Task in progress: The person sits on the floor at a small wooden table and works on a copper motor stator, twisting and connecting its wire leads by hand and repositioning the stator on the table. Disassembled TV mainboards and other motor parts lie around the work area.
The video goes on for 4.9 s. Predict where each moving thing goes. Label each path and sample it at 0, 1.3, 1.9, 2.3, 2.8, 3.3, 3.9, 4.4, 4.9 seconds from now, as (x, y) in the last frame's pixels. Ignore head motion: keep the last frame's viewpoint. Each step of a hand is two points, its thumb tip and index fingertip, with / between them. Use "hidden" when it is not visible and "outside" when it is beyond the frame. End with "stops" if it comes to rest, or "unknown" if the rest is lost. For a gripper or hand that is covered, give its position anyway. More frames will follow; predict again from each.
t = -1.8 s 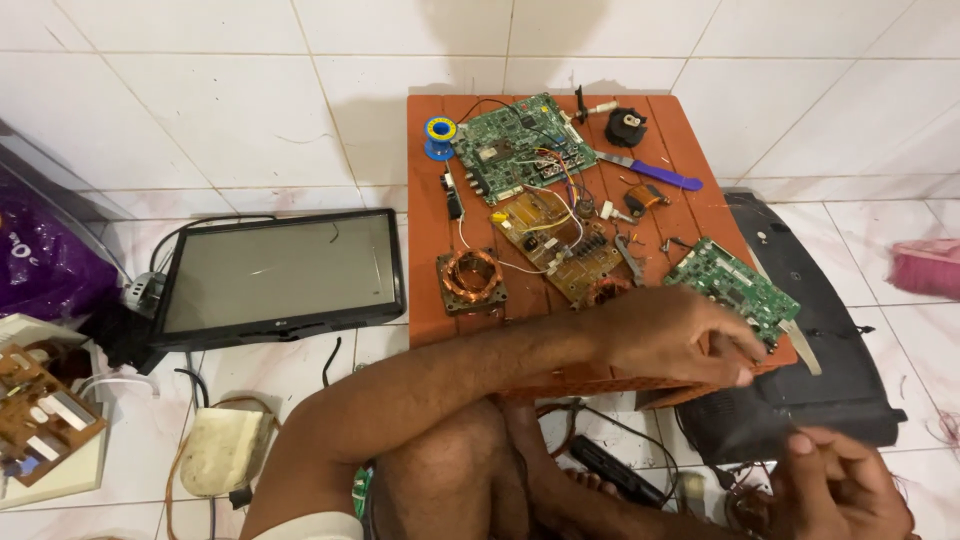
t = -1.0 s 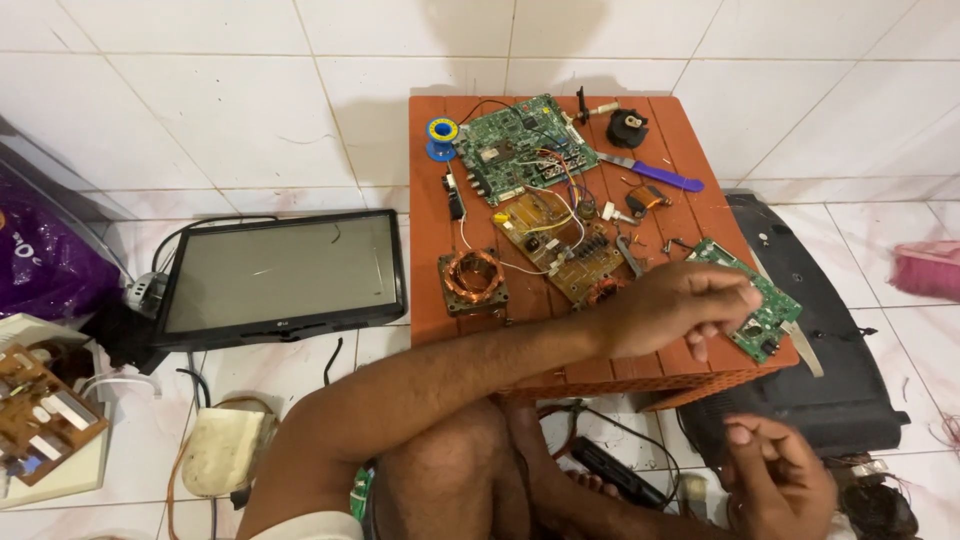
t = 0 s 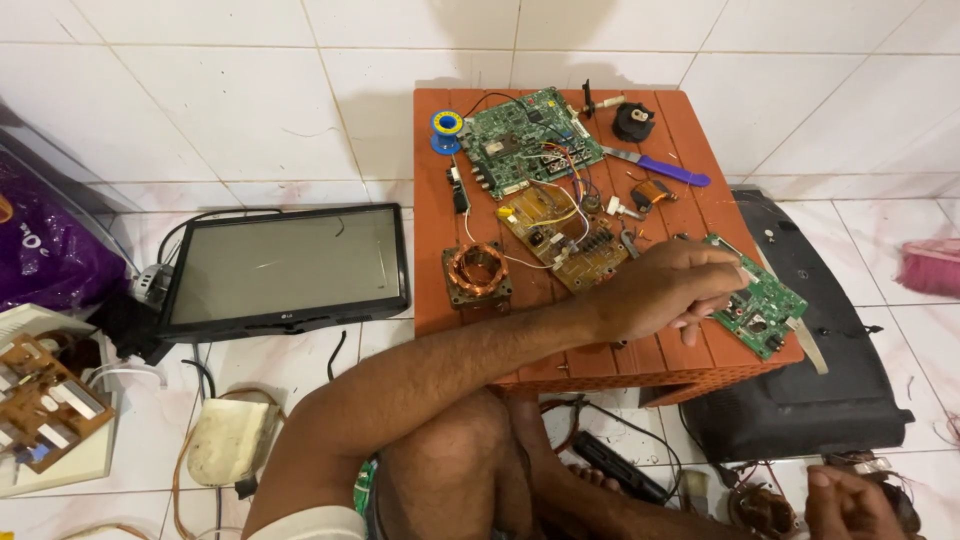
thin copper wire strand: hidden (759, 352) (764, 357) (766, 361) (770, 365) (753, 359) (714, 364) (672, 351) (663, 342)
left hand: (734, 279)/(703, 307) (741, 284)/(752, 291) (740, 246)/(738, 271) (748, 258)/(749, 282) (790, 354)/(764, 369) (751, 330)/(701, 329) (653, 296)/(654, 308) (630, 300)/(616, 304) (644, 301)/(635, 301)

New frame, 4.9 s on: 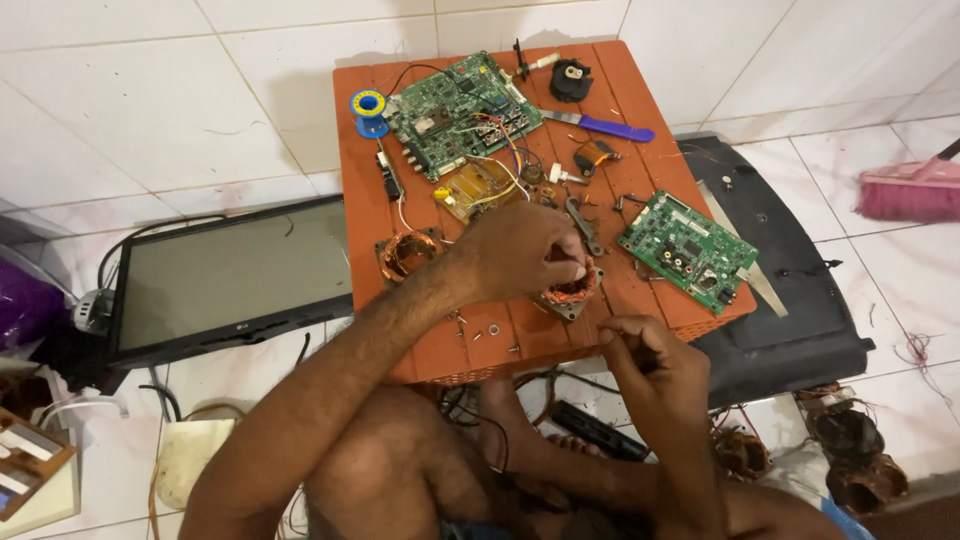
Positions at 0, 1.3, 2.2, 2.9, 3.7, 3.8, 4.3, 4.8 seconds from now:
thin copper wire strand: (598, 307) (594, 296) (616, 273) (601, 285) (603, 278) (603, 279) (608, 282) (610, 283)
left hand: (573, 268)/(567, 269) (573, 271)/(572, 268) (587, 287)/(585, 285) (590, 281)/(585, 280) (589, 279)/(593, 276) (589, 280)/(595, 279) (585, 285)/(593, 286) (586, 284)/(588, 283)
right hand: (606, 339)/(604, 332) (597, 323)/(596, 310) (639, 264)/(631, 268) (607, 281)/(608, 266) (610, 282)/(609, 280) (611, 280)/(610, 277) (616, 277)/(615, 276) (623, 281)/(623, 280)

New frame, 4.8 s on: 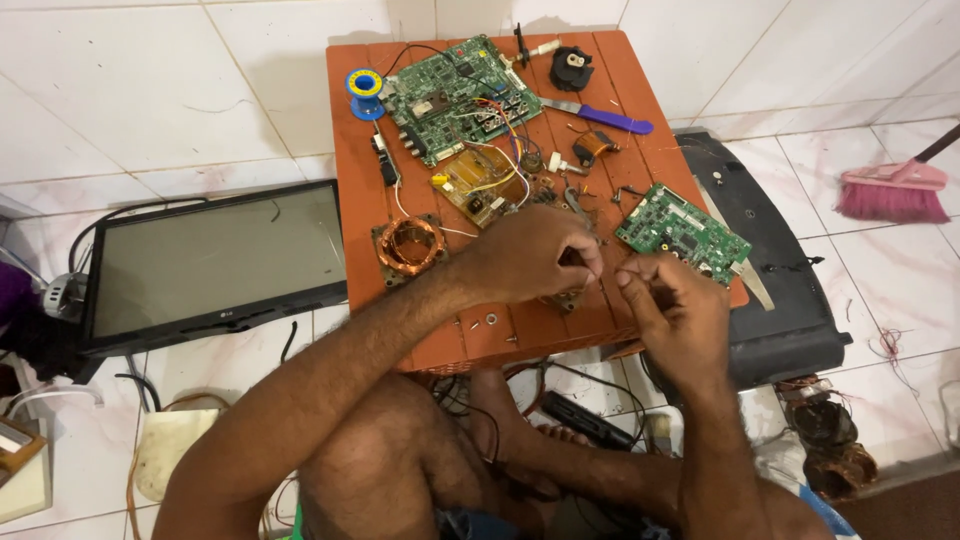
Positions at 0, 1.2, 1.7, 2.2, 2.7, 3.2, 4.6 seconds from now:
thin copper wire strand: (609, 276) (600, 281) (605, 276) (606, 273) (607, 277) (589, 290) (590, 274)
left hand: (586, 277)/(587, 276) (598, 267)/(562, 275) (569, 257)/(606, 247) (572, 254)/(590, 252) (579, 259)/(568, 255) (578, 266)/(570, 254) (586, 270)/(584, 264)
right hand: (621, 275)/(621, 274) (610, 289)/(604, 287) (617, 283)/(614, 283) (622, 280)/(620, 278) (625, 284)/(619, 282) (595, 303)/(593, 300) (590, 279)/(588, 275)

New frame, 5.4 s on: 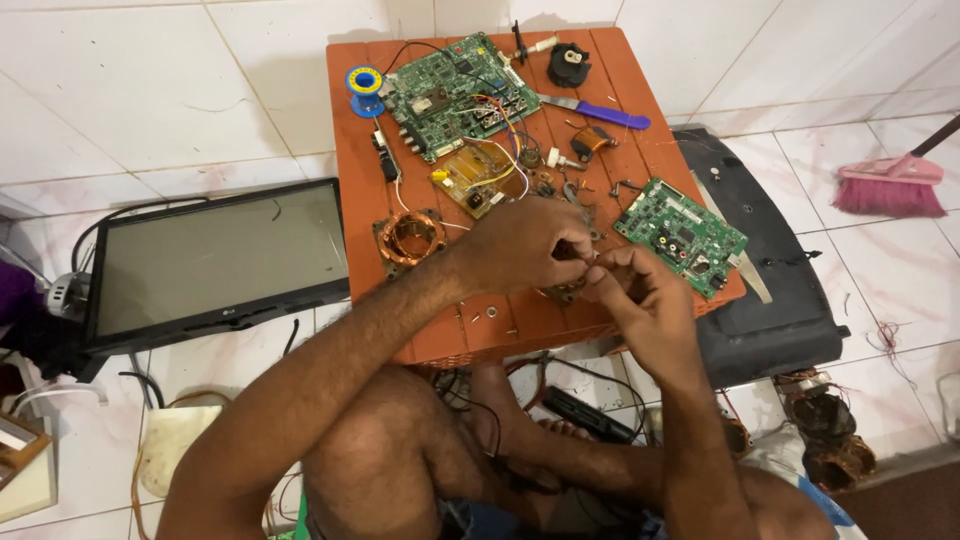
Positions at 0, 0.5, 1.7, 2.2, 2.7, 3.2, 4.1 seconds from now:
left hand: (583, 267)/(573, 262) (588, 265)/(572, 266) (591, 269)/(586, 269) (589, 269)/(577, 265) (590, 275)/(588, 264) (597, 259)/(588, 257) (607, 274)/(562, 257)
right hand: (592, 272)/(591, 272) (601, 265)/(599, 280) (598, 272)/(600, 269) (607, 277)/(604, 270) (608, 269)/(600, 276) (611, 271)/(603, 279) (616, 272)/(611, 275)

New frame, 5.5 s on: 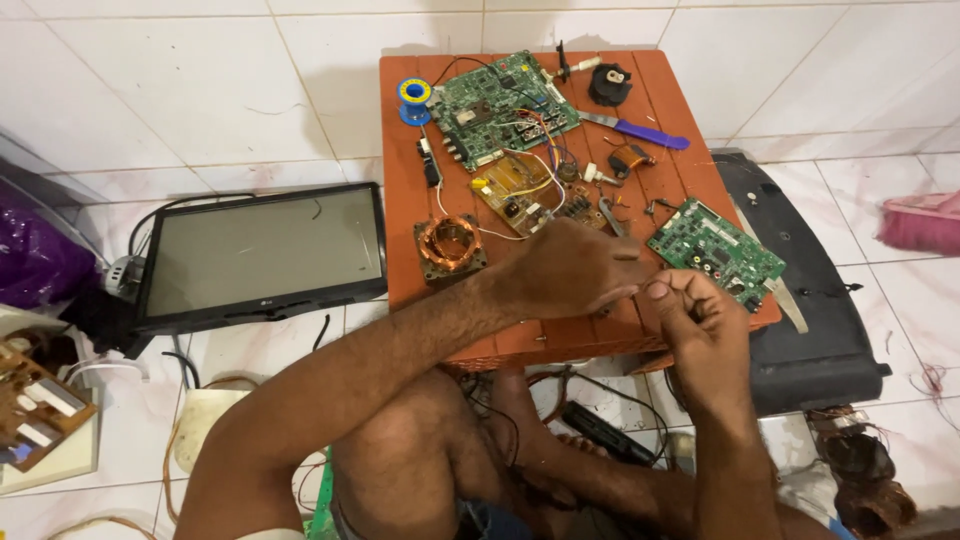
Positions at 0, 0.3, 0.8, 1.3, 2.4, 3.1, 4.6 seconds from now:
copper-wound motor stator: (596, 290) (596, 290) (596, 290) (596, 290) (596, 290) (596, 290) (600, 266)
thin copper wire strand: (648, 287) (645, 290) (642, 289) (643, 287) (639, 287) (663, 324) hidden
left hand: (635, 282)/(633, 273) (641, 290)/(629, 286) (627, 296)/(623, 286) (625, 291)/(621, 283) (618, 291)/(614, 290) (619, 284)/(615, 284) (612, 294)/(596, 239)
right hand: (652, 288)/(644, 293) (651, 288)/(644, 293) (649, 288)/(646, 291) (650, 287)/(645, 290) (653, 290)/(643, 290) (705, 380)/(696, 370) unknown

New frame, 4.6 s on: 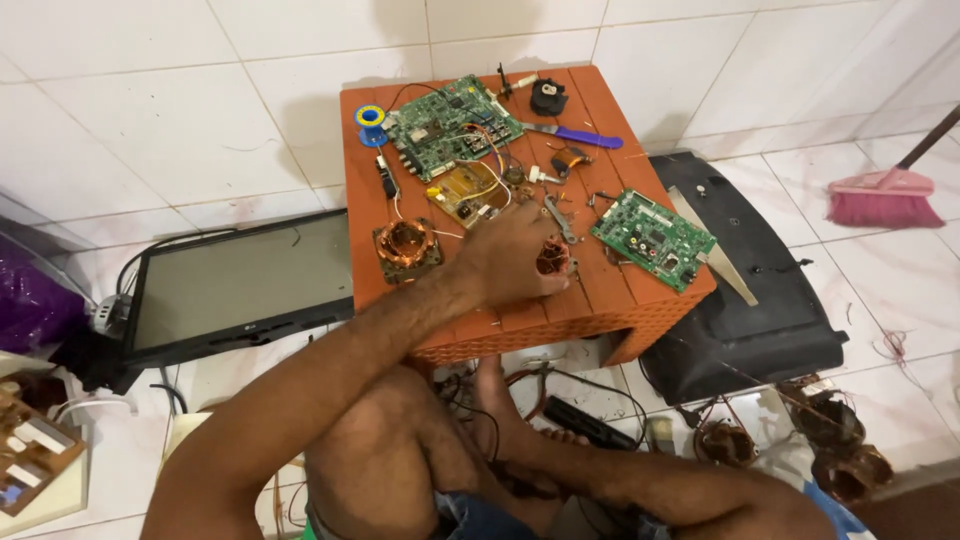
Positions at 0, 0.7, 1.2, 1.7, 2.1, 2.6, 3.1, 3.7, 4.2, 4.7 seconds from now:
copper-wound motor stator: (550, 261) (537, 275) stops
thin copper wire strand: hidden hidden (666, 385) (617, 315) (586, 310) (583, 318) (569, 319) (563, 311) (552, 303) (547, 299)
left hand: (562, 285)/(544, 236) (545, 268)/(559, 233) (617, 330)/(645, 306) (600, 310)/(603, 313) (561, 280)/(557, 280) (536, 290)/(527, 282) (531, 292)/(528, 285) (535, 277)/(539, 272) (523, 266)/(520, 264) (519, 265)/(524, 257)

